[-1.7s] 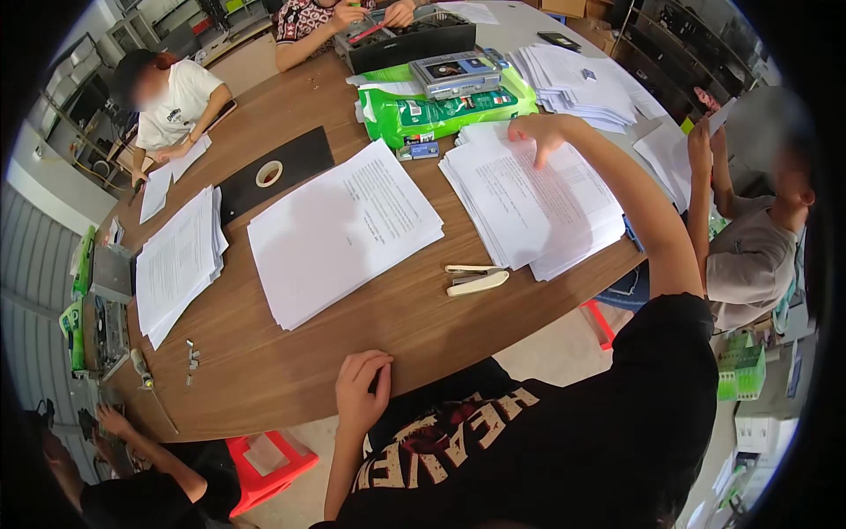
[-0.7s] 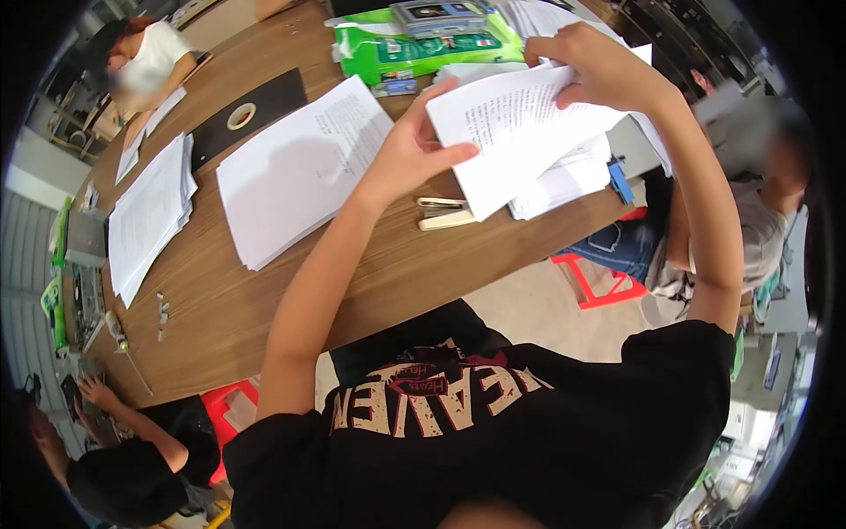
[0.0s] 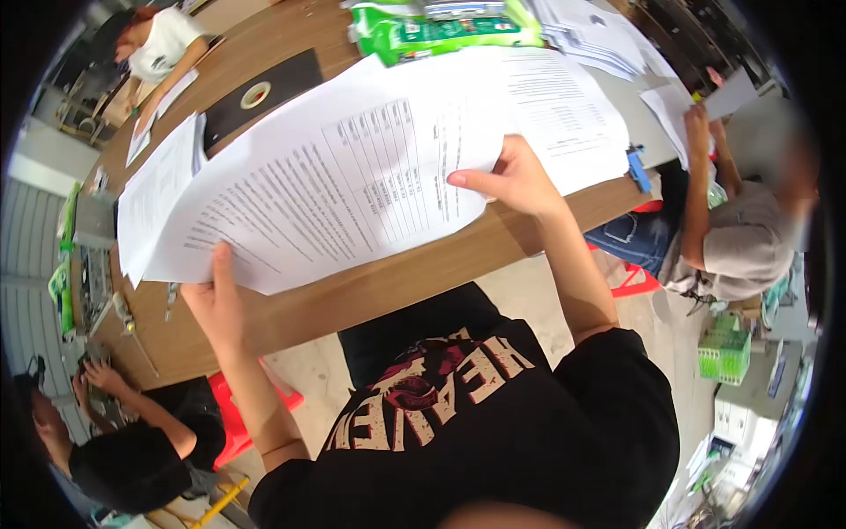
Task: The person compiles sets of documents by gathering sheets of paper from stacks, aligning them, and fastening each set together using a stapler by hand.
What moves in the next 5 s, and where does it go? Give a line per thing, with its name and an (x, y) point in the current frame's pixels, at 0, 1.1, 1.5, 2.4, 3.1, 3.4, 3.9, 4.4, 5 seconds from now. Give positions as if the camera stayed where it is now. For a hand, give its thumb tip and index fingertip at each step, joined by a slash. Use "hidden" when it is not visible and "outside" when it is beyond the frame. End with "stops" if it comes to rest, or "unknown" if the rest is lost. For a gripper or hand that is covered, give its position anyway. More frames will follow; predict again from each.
cream stapler: (469, 186) (469, 186) (469, 186) (458, 186) (487, 185) (451, 208) (441, 132) (407, 142) (413, 152)
set of printed sheets: (337, 185) (322, 208) (323, 215) (358, 221) (370, 233) (368, 236) (369, 238) (370, 245) (367, 255)
left hand: (213, 246)/(215, 237) (258, 293)/(247, 280) (202, 205)/(186, 172) (364, 129)/(366, 121) (368, 144)/(376, 135) (364, 150)/(371, 138) (362, 150)/(373, 138) (361, 153)/(363, 109) (352, 173)/(356, 133)
right hand: (454, 179)/(446, 158) (425, 214)/(424, 202) (403, 229)/(398, 214) (468, 194)/(460, 159) (423, 204)/(447, 145) (399, 225)/(424, 166) (425, 173)/(423, 105) (395, 176)/(382, 117) (398, 185)/(389, 133)

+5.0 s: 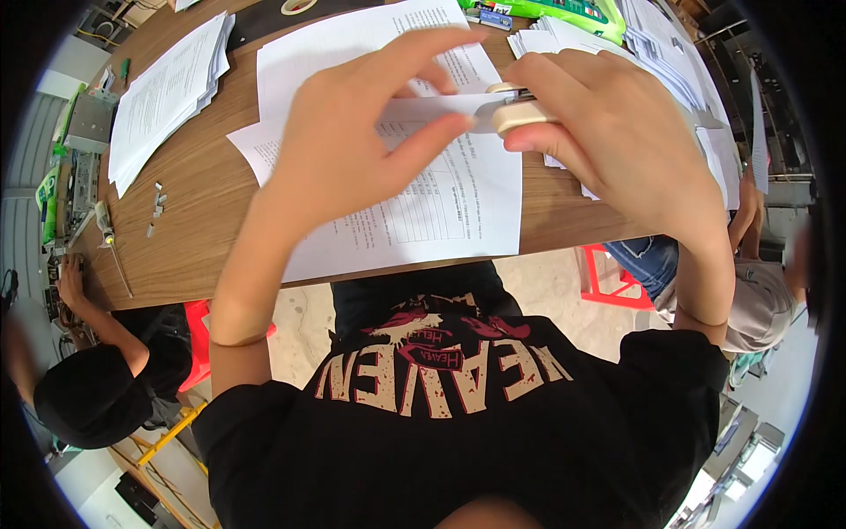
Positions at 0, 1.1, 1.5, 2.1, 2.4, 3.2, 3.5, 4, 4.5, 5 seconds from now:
cream stapler: (524, 108) (514, 173) (516, 174) (527, 180) stops
set of printed sheets: (410, 205) outside (375, 59) (384, 59) (368, 55) stops
set of printed sheets: (620, 105) (620, 105) (620, 105) (620, 105) (619, 115) (629, 117) (656, 101) (467, 12) (356, 80) (358, 80)
left hand: (447, 107)/(472, 61) outside (404, 91)/(404, 85) (437, 107)/(419, 98) (577, 86)/(577, 70) (643, 99)/(631, 89) (656, 83)/(652, 71) (405, 73)/(393, 29) (346, 224)/(341, 206) (360, 225)/(353, 199)
right hand: (514, 143)/(515, 78) (511, 194)/(521, 157) (511, 193)/(522, 156) (560, 165)/(574, 122) (656, 118)/(658, 103) (650, 123)/(657, 108) (698, 111)/(714, 96) (617, 89)/(628, 41) (441, 193)/(447, 159) (438, 200)/(434, 176)

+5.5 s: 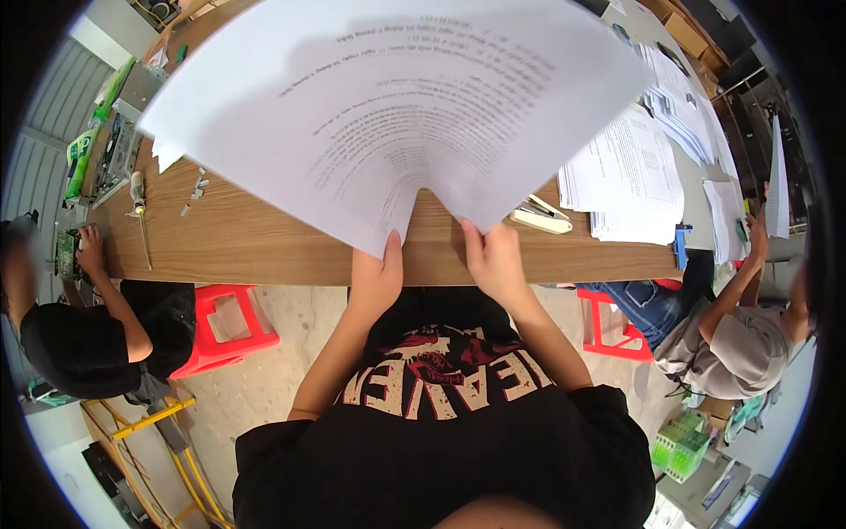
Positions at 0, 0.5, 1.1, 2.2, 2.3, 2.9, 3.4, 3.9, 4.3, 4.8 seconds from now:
set of printed sheets: (403, 106) (367, 231) (390, 189) (410, 138) (410, 136) (422, 141) (413, 147) (404, 213) (421, 220) (433, 197)
left hand: (394, 237)/(393, 214) (387, 276)/(376, 230) (413, 213)/(433, 183) (312, 221)/(311, 188) (320, 226)/(317, 200) (360, 246)/(361, 236) (337, 255)/(334, 240) (267, 186)/(255, 153) (486, 146)/(494, 142) (478, 123)/(479, 121)
right hand: (470, 223)/(469, 199) (476, 150)/(479, 142) (470, 153)/(471, 145) (522, 178)/(522, 160) (510, 199)/(514, 177) (484, 227)/(484, 217) (494, 240)/(495, 230) (490, 278)/(483, 253) (497, 276)/(486, 250) (494, 273)/(489, 222)

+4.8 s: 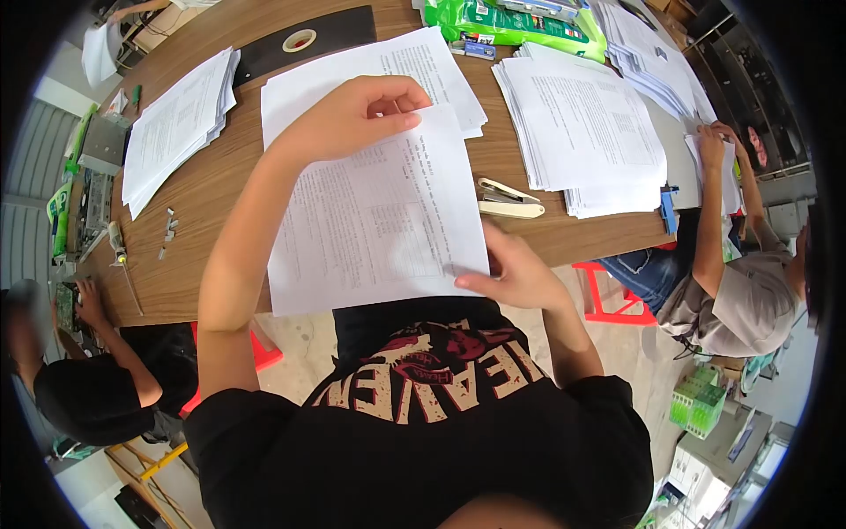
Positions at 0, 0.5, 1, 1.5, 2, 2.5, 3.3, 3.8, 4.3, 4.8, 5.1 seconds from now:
cream stapler: (509, 201) (509, 201) (509, 201) (509, 201) (509, 201) (503, 183) (489, 163) (502, 178) (520, 214) stops
set of printed sheets: (377, 212) (381, 212) (380, 216) (380, 218) (380, 219) (383, 236) (388, 240) (391, 251) (389, 244) (391, 230) (362, 111)
left hand: (415, 121)/(418, 118) (421, 121)/(426, 113) (424, 125)/(435, 117) (421, 129)/(434, 117) (424, 130)/(433, 118) (418, 142)/(435, 132) (433, 154)/(457, 140) (452, 168)/(469, 149) (440, 159)/(444, 150) (377, 185)/(388, 154) (214, 118)/(213, 93)
right hand: (462, 274)/(448, 222) (449, 180)/(469, 121) (465, 174)/(471, 127) (458, 178)/(469, 130) (452, 182)/(464, 132) (507, 203)/(514, 169) (495, 179)/(500, 147) (498, 192)/(510, 166) (513, 226)/(523, 194) (477, 159)/(479, 157) (473, 0)/outside

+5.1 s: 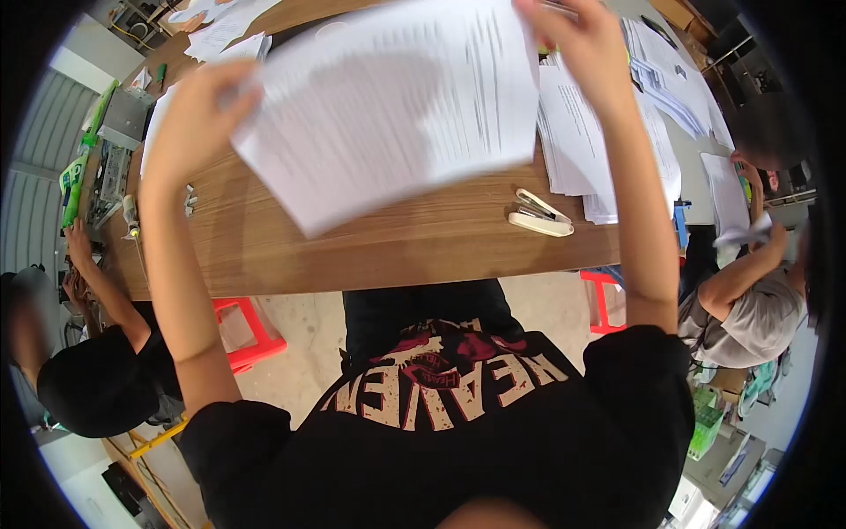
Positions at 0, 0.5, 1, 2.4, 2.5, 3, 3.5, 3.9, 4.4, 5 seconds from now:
set of printed sheets: (579, 139) (579, 139) (579, 139) (696, 132) (692, 129) (438, 78) (397, 93) (370, 102) (371, 144) (393, 138)
left hand: (257, 90)/(256, 67) (326, 150)/(343, 134) (492, 135)/(508, 132) (696, 87)/(694, 59) (691, 86)/(681, 46) (345, 159)/(334, 132) (364, 193)/(359, 169) (337, 197)/(342, 178) (234, 132)/(256, 106) (230, 74)/(259, 61)
right hand: (517, 6)/outside (508, 113)/(500, 105) (638, 169)/(632, 155) (694, 192)/(698, 186) (707, 178)/(703, 155) (490, 155)/(483, 107) (465, 173)/(456, 156) (450, 180)/(446, 166) (473, 202)/(460, 184) (499, 195)/(500, 142)

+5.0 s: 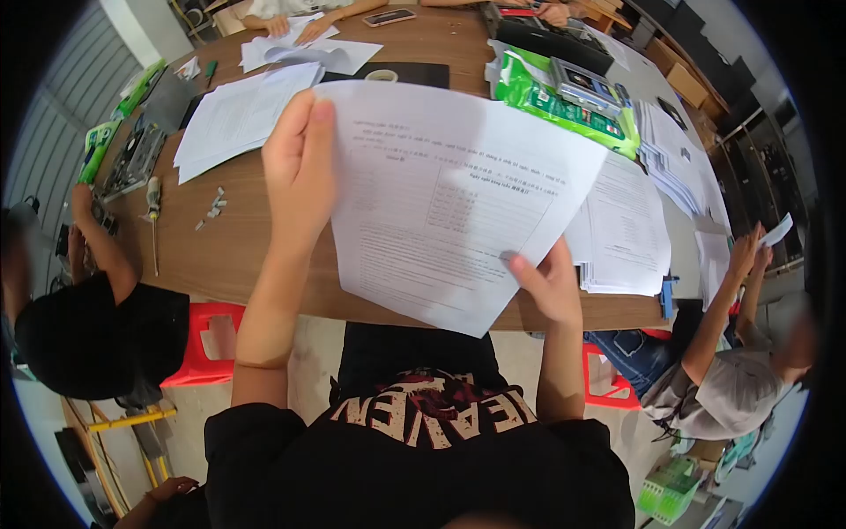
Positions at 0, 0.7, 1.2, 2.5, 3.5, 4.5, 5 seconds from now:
set of printed sheets: (449, 198) (431, 175) (429, 179) (437, 188) (439, 231) (435, 216) (409, 237)
left hand: (327, 106)/(349, 102) (282, 122)/(308, 119) (298, 123)/(312, 109) (349, 156)/(357, 135) (273, 186)/(282, 142) (355, 296)/(355, 278) (316, 284)/(312, 262)
right hand: (513, 257)/(520, 213) (548, 159)/(571, 115) (579, 167)/(612, 127) (586, 191)/(593, 161) (537, 236)/(531, 227) (483, 284)/(484, 271) (492, 282)/(490, 271)

